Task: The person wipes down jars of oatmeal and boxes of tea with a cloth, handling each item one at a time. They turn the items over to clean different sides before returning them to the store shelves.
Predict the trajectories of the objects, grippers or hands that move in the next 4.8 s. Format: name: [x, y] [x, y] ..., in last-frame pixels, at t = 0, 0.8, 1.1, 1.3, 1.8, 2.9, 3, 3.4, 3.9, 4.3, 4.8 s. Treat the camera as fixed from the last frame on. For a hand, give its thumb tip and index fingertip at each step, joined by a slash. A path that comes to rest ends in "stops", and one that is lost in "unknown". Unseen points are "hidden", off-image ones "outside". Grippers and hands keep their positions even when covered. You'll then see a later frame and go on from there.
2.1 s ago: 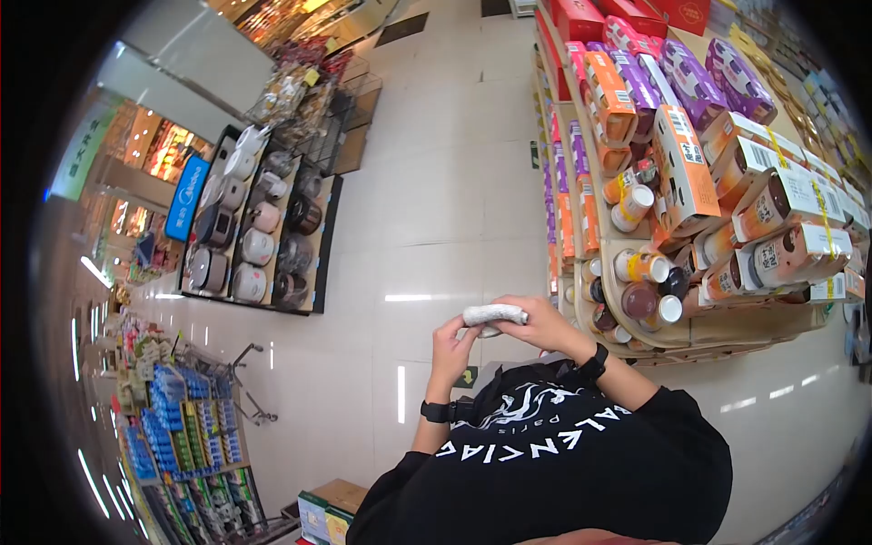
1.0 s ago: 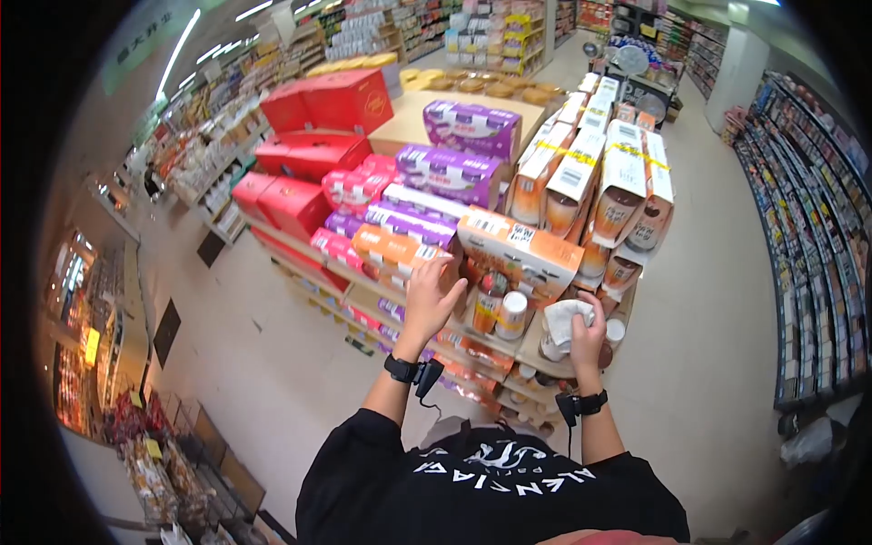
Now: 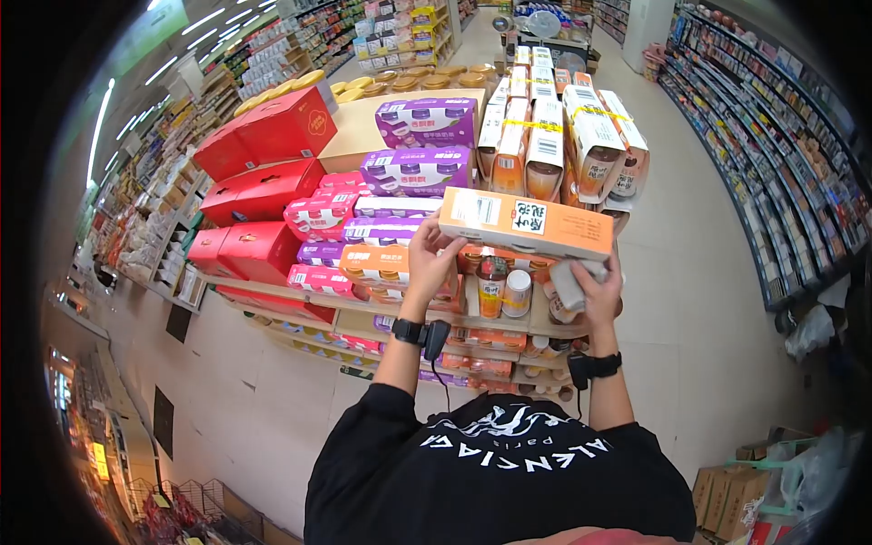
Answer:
white cleaning cloth: [572, 282] [606, 344] [615, 344] [667, 328] [546, 323] [606, 293] [583, 298] [480, 334] [496, 329] [596, 311] [648, 335]
large white and orange tea box: [525, 229] [530, 316] [535, 327] [535, 322] [551, 295] [548, 308] [549, 309] [473, 274] [507, 292] [516, 288] [558, 310]
left hand: [465, 242]/[453, 222] [472, 285]/[467, 263] [479, 292]/[483, 283] [498, 301]/[486, 282] [508, 294]/[492, 273] [531, 322]/[503, 284] [527, 319]/[499, 285] [408, 284]/[406, 274] [450, 292]/[440, 279] [466, 283]/[455, 263] [521, 315]/[501, 276]
right hand: [576, 262]/[593, 239] [608, 318]/[612, 313] [632, 316]/[628, 321] [683, 327]/[682, 320] [552, 344]/[543, 325] [599, 306]/[612, 274] [574, 315]/[582, 280] [486, 359]/[471, 336] [495, 338]/[489, 307] [592, 320]/[600, 300] [643, 326]/[637, 310]

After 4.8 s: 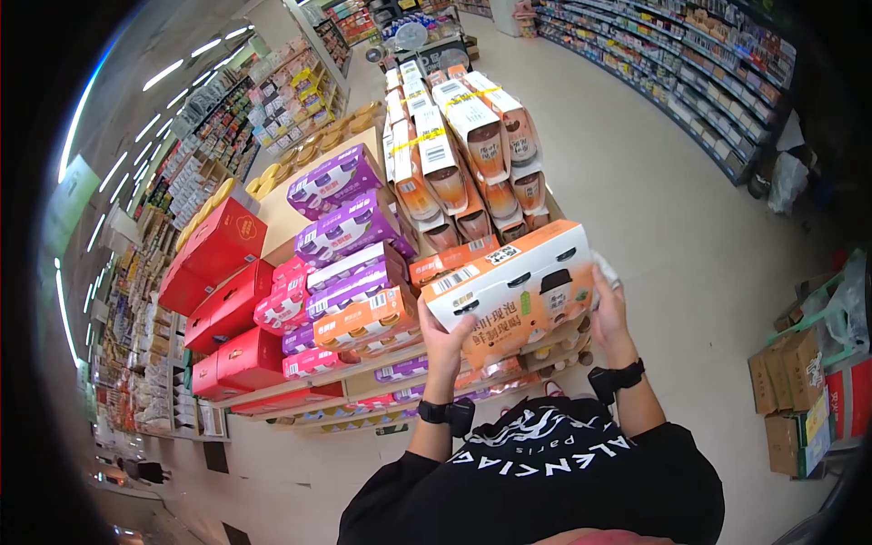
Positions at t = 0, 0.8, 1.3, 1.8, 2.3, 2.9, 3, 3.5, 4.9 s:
white cleaning cloth: [606, 272] [535, 298] [556, 264] [581, 257] [533, 304] [462, 367] [473, 341] [558, 270] [526, 289]
large white and orange tea box: [510, 293] [522, 302] [513, 309] [518, 298] [525, 279] [403, 310] [391, 309] [507, 320] [467, 276]
left hand: [472, 315]/[441, 289] [515, 340]/[474, 298] [511, 349]/[471, 306] [506, 344]/[455, 300] [439, 305]/[460, 288] [447, 317]/[468, 287] [449, 343]/[458, 309] [447, 324]/[457, 308] [422, 328]/[432, 304]
right hand: [596, 267]/[585, 255] [539, 317]/[525, 284] [558, 279]/[554, 252] [585, 268]/[584, 244] [588, 297]/[561, 277] [479, 390]/[454, 385] [482, 366]/[462, 344] [549, 284]/[516, 280] [524, 307]/[514, 281]

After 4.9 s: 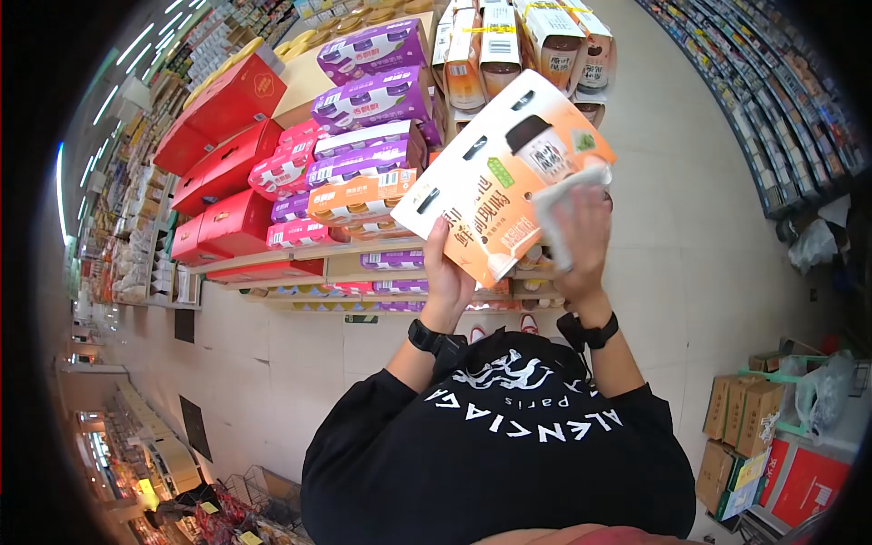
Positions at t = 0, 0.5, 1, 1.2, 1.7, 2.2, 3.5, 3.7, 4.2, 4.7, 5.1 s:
white cleaning cloth: [565, 211] [527, 246] [616, 221] [613, 245] [600, 190] [548, 157] [518, 186] [481, 217] [415, 220] [422, 251] [430, 325]
large white and orange tea box: [501, 177] [498, 162] [528, 207] [544, 233] [513, 162] [473, 133] stops
orange three-cup milk tea pack: [361, 196] [361, 196] [361, 196] [361, 196] [361, 196] [361, 196] [361, 196] [361, 196] [370, 199] [378, 218] [375, 288]
left hand: [435, 218]/[452, 196] [436, 216]/[460, 193] [488, 273]/[464, 221] [489, 286]/[469, 220] [452, 202]/[429, 152] [424, 152]/[406, 121] [419, 251]/[397, 237] [392, 255]/[370, 244] [336, 227]/[311, 212] [334, 247]/[310, 225] [334, 324]/[315, 292]
right hand: [557, 231]/[556, 199] [515, 266]/[516, 240] [615, 224]/[619, 207] [624, 231]/[613, 220] [582, 176]/[595, 164] [532, 146]/[542, 137] [514, 184]/[512, 166] [480, 209]/[474, 196] [401, 213]/[411, 190] [415, 232]/[424, 229] [421, 302]/[429, 297]

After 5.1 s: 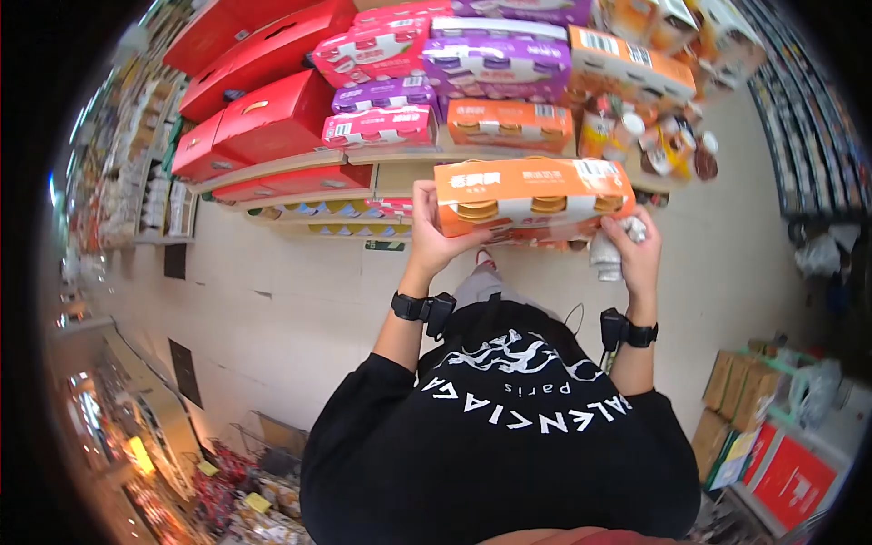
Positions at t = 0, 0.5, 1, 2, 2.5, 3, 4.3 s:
white cleaning cloth: [612, 248] [644, 277] [515, 304] [519, 300] [557, 255] [540, 275] [473, 313]
orange three-cup milk tea pack: [533, 195] [538, 296] [546, 312] [522, 325] [499, 334] [512, 344] [509, 242]
left hand: [490, 233]/[455, 187] [492, 283]/[461, 239] [497, 298]/[456, 248] [501, 318]/[454, 259] [493, 330]/[456, 275] [494, 339]/[453, 281] [436, 253]/[417, 228]
right hand: [607, 220]/[613, 217] [654, 273]/[671, 259] [510, 324]/[497, 302] [520, 311]/[518, 287] [553, 272]/[550, 238] [540, 294]/[530, 264] [478, 335]/[457, 329]

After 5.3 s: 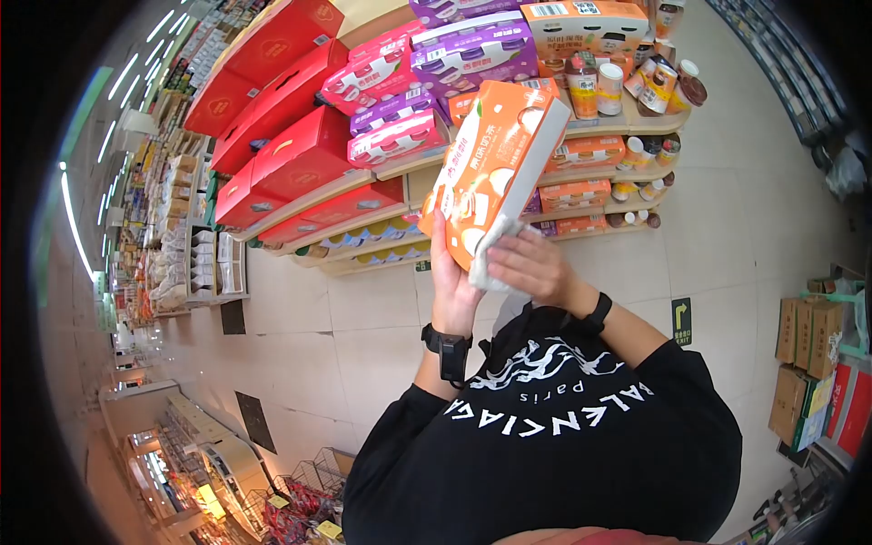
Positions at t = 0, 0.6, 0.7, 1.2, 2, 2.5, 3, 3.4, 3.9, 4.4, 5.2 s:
white cleaning cloth: [496, 255] [530, 214] [496, 264] [589, 181] hidden hidden [556, 214] [514, 240] [547, 216] [540, 227] [581, 211]
orange three-cup milk tea pack: [493, 174] [510, 183] [501, 180] [484, 203] [522, 196] [566, 194] [503, 230] [520, 213] [522, 220] [538, 222] hidden
left hand: [431, 213]/[462, 193] [441, 226]/[475, 209] [435, 225]/[469, 205] [433, 243]/[424, 217] [461, 244]/[460, 218] [526, 235]/[492, 196] [468, 240]/[500, 215] [444, 235]/[501, 200] [454, 252]/[482, 212] [462, 240]/[497, 212] unknown
right hand: [514, 267]/[491, 264] [532, 238]/[516, 212] [509, 278]/[485, 266] [588, 201]/[583, 160] [573, 207]/[554, 199] [578, 229]/[567, 198] [556, 244]/[549, 203] [524, 269]/[501, 243] [549, 245]/[535, 209] [548, 257]/[529, 224] [589, 234]/[577, 196]

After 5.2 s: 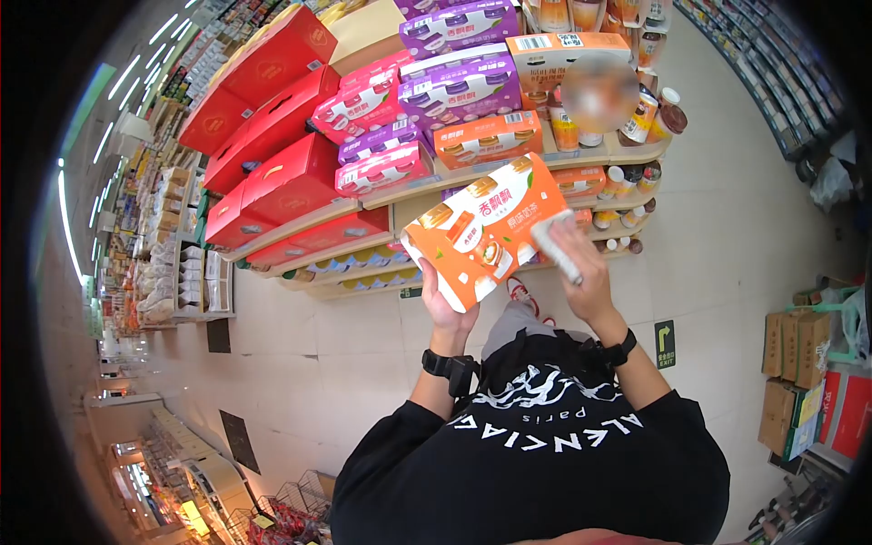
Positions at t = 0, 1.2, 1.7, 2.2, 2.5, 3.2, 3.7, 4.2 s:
white cleaning cloth: [556, 245] [543, 143] [542, 133] [558, 163] [511, 221] [445, 234] [375, 233] [402, 170]
right hand: [564, 267]/[552, 232] [541, 127]/[552, 130] [536, 122]/[545, 122] [551, 144]/[562, 133] [504, 215]/[505, 201] [451, 241]/[449, 230] [378, 237]/[384, 228] [396, 170]/[404, 162]

